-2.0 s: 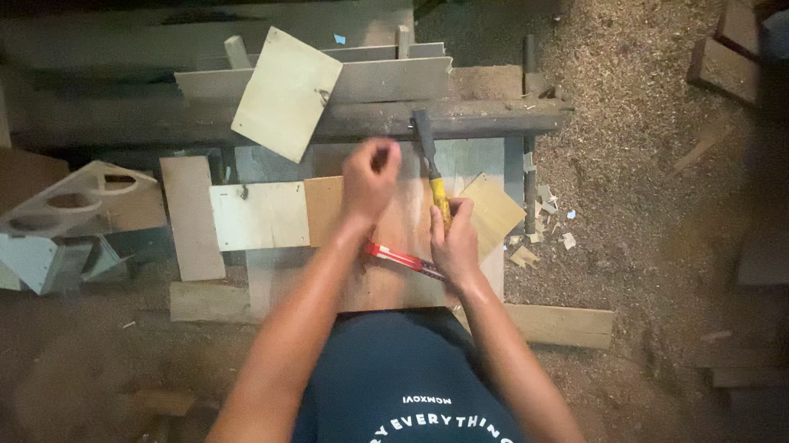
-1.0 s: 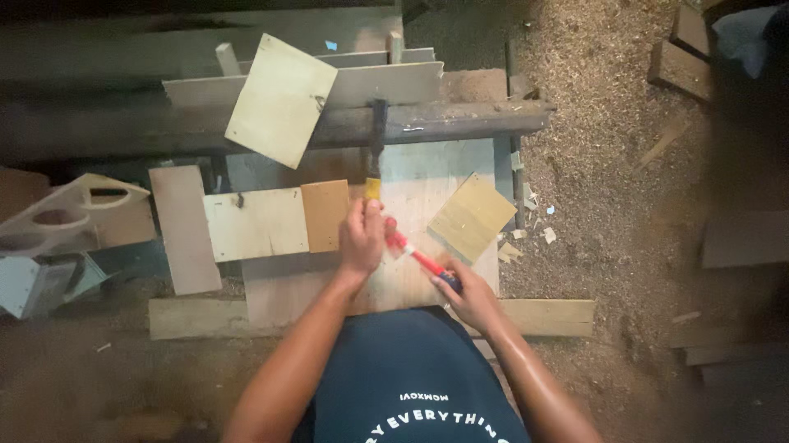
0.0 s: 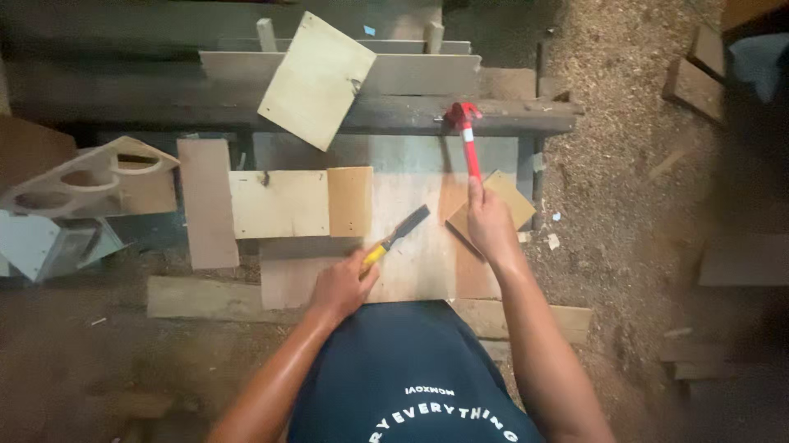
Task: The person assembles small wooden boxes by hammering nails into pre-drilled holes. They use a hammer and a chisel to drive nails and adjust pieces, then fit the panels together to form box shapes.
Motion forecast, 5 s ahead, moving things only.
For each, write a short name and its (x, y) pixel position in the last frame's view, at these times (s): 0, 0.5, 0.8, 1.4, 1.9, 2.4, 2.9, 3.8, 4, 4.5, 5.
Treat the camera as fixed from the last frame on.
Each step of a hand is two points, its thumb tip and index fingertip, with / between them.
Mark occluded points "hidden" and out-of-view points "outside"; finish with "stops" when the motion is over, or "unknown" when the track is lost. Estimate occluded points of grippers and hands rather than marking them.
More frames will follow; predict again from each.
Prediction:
red claw hammer: (472, 160) (469, 162) (478, 154) (470, 161) (479, 148) (491, 124) (485, 175) (480, 173) (475, 168) (474, 160) (475, 159)
yellow-handled chisel: (388, 242) (394, 237) (395, 237) (395, 215) (406, 159) (430, 89) (444, 101) (439, 96) (441, 93) stops
left hand: (375, 268)/(368, 257) (380, 264)/(373, 246) (380, 264)/(373, 248) (379, 243)/(372, 231) (402, 183)/(390, 180) (438, 125)/(420, 124) (433, 125)/(426, 116) (437, 122)/(422, 115) (438, 121)/(424, 114) (438, 124)/(424, 122) (438, 125)/(424, 121)
right hand: (474, 180)/(473, 204) (471, 186)/(468, 214) (477, 182)/(470, 211) (472, 184)/(465, 218) (478, 168)/(476, 198) (462, 155)/(466, 156) (469, 212)/(467, 211) (465, 204)/(465, 209) (469, 197)/(463, 211) (467, 189)/(468, 210) (469, 186)/(468, 208)

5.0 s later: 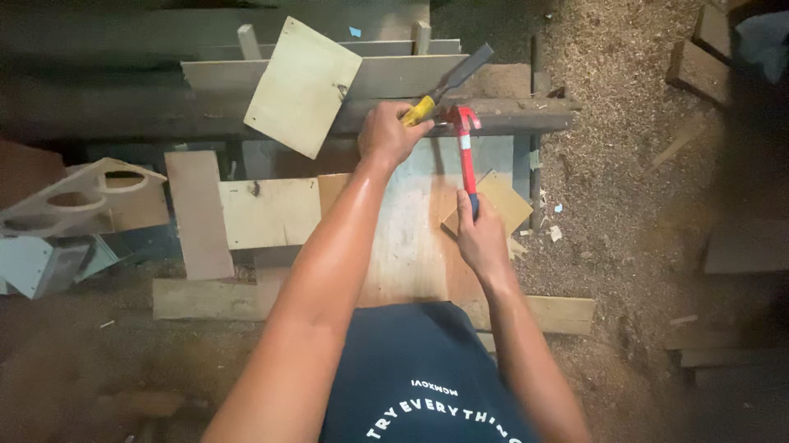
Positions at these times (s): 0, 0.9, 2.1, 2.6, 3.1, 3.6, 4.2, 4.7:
red claw hammer: (467, 164) (469, 165) (467, 167) (467, 180) (460, 167) (468, 174) (465, 172) (497, 204)
yellow-handled chisel: (439, 92) (434, 94) (439, 91) (433, 92) (430, 88) (433, 91) (444, 108) (403, 162)
left hand: (430, 125)/(415, 121) (430, 125)/(417, 116) (430, 124)/(414, 124) (428, 124)/(414, 118) (427, 120)/(413, 114) (430, 122)/(414, 113) (426, 133)/(422, 119) (397, 183)/(382, 180)
right hand: (461, 192)/(461, 213) (460, 193)/(463, 209) (459, 195)/(460, 218) (457, 207)/(461, 228) (453, 193)/(451, 216) (459, 202)/(461, 222) (456, 197)/(456, 218) (484, 228)/(480, 247)

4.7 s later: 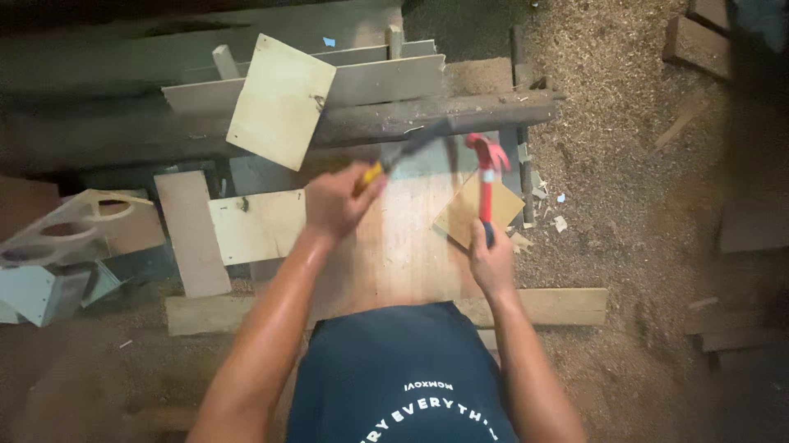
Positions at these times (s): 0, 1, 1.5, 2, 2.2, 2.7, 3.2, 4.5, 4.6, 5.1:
red claw hammer: (487, 197) (469, 220) (462, 195) (441, 177) (440, 174) (441, 172) (442, 171) (440, 175) (440, 169) (431, 172)
yellow-handled chisel: (390, 162) (407, 232) stops
left hand: (383, 183)/(369, 181) (402, 137)/(399, 135) (405, 140)/(400, 134) (404, 138)/(400, 133) (403, 138)/(399, 134) (398, 137)/(396, 132) stops
right hand: (475, 222)/(473, 241) (458, 245)/(460, 262) (455, 221)/(457, 240) (443, 202)/(444, 219) (441, 201)/(445, 218) (442, 199)/(444, 216) (440, 198)/(444, 218) (434, 199)/(438, 213) (435, 200)/(435, 219) (427, 199)/(432, 219)

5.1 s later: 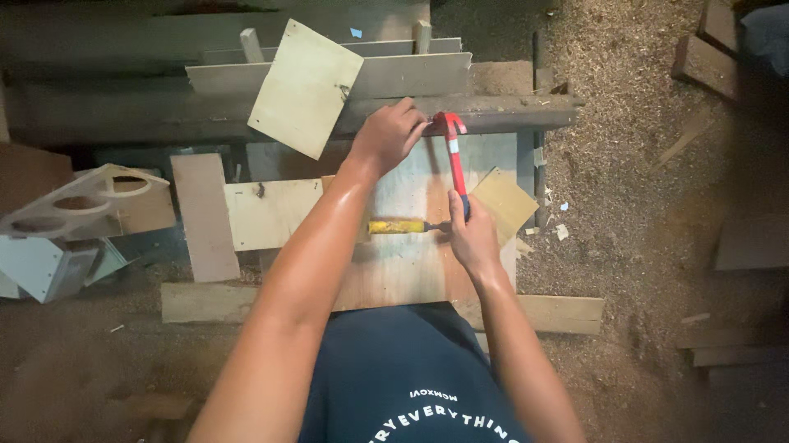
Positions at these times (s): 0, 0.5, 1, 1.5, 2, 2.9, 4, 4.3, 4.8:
red claw hammer: (456, 167) (474, 172) (487, 190) (478, 177) (482, 175) (472, 165) (481, 159) (475, 168) (473, 158)
small bent metal nail: (430, 122) (428, 126) (425, 130) (447, 125) (444, 125) (445, 126) (443, 124) stops
left hand: (424, 127)/(419, 124) (423, 125)/(419, 123) (409, 118)/(416, 121) (429, 130)/(423, 126) (432, 124)/(430, 121) (435, 123)/(430, 117) (431, 123)/(415, 110) (431, 122)/(417, 109) (437, 116)/(422, 104)
right hand: (451, 194)/(453, 214) (466, 199)/(464, 218) (479, 216)/(476, 240) (472, 204)/(466, 223) (475, 200)/(470, 221) (468, 192)/(468, 210) (475, 187)/(474, 198) (467, 193)/(468, 209) (467, 187)/(469, 206)

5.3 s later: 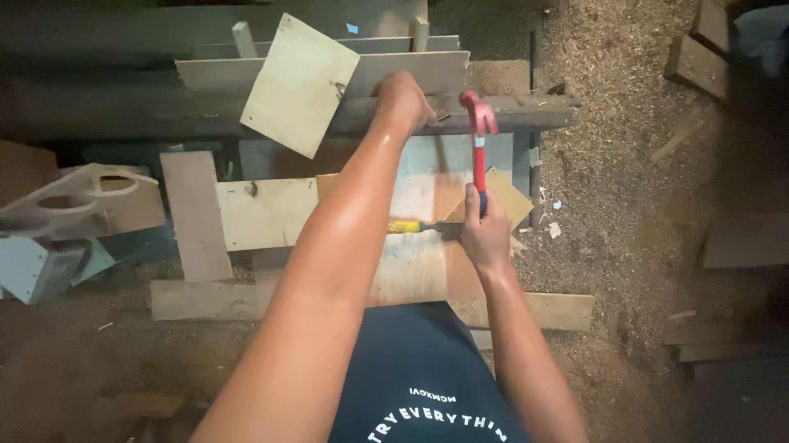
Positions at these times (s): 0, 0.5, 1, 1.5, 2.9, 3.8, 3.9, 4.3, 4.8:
red claw hammer: (478, 159) (467, 164) (482, 168) (491, 178) (468, 179) (458, 168) stops
left hand: (430, 116)/(417, 104) (429, 114)/(420, 104) (435, 119)/(431, 109) (438, 119)/(430, 114) (428, 113)/(430, 109) (423, 130)/(421, 125) (422, 131)/(420, 125) (423, 127)/(422, 121) (421, 128)/(416, 123)
right hand: (470, 188)/(470, 206) (461, 192)/(462, 208) (473, 193)/(470, 216) (481, 204)/(473, 227) (460, 210)/(451, 229) (453, 196)/(451, 218) stops

